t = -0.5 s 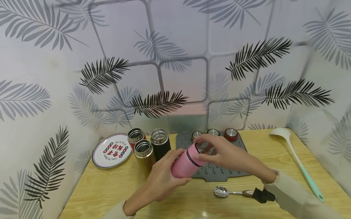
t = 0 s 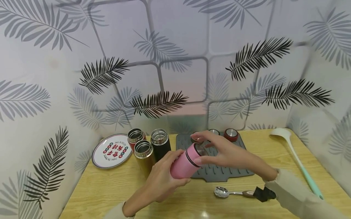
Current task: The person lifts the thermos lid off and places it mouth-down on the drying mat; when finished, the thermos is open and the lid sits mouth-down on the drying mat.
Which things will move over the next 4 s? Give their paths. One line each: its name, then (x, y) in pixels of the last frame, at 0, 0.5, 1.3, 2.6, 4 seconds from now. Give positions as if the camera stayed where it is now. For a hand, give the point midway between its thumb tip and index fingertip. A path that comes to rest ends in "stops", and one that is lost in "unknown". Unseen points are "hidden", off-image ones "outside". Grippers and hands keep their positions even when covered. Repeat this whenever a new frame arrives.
pink thermos body: (180, 168) (181, 167) (177, 166) (168, 168) (165, 164)
pink thermos lid with steel top: (197, 154) (197, 154) (195, 149) (216, 145) (207, 150)
left hand: (187, 160) (187, 160) (185, 157) (169, 157) (165, 154)
right hand: (194, 146) (192, 149) (192, 147) (208, 142) (203, 146)

